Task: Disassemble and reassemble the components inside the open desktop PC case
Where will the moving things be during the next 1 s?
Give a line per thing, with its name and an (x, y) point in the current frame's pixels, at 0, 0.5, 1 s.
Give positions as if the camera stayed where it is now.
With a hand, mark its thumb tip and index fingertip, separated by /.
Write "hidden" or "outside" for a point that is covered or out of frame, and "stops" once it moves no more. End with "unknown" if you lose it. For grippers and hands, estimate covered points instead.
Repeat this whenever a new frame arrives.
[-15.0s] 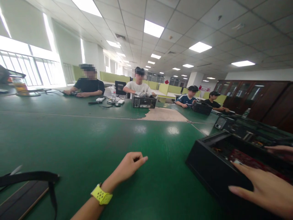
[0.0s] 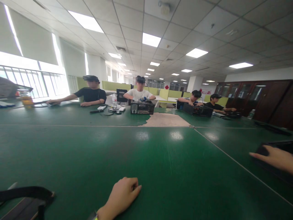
black open PC case with blue fan: hidden (230, 182) (163, 204)
left hand: (139, 186)/(135, 192) (144, 161)/(138, 170) (174, 180)/(173, 175)

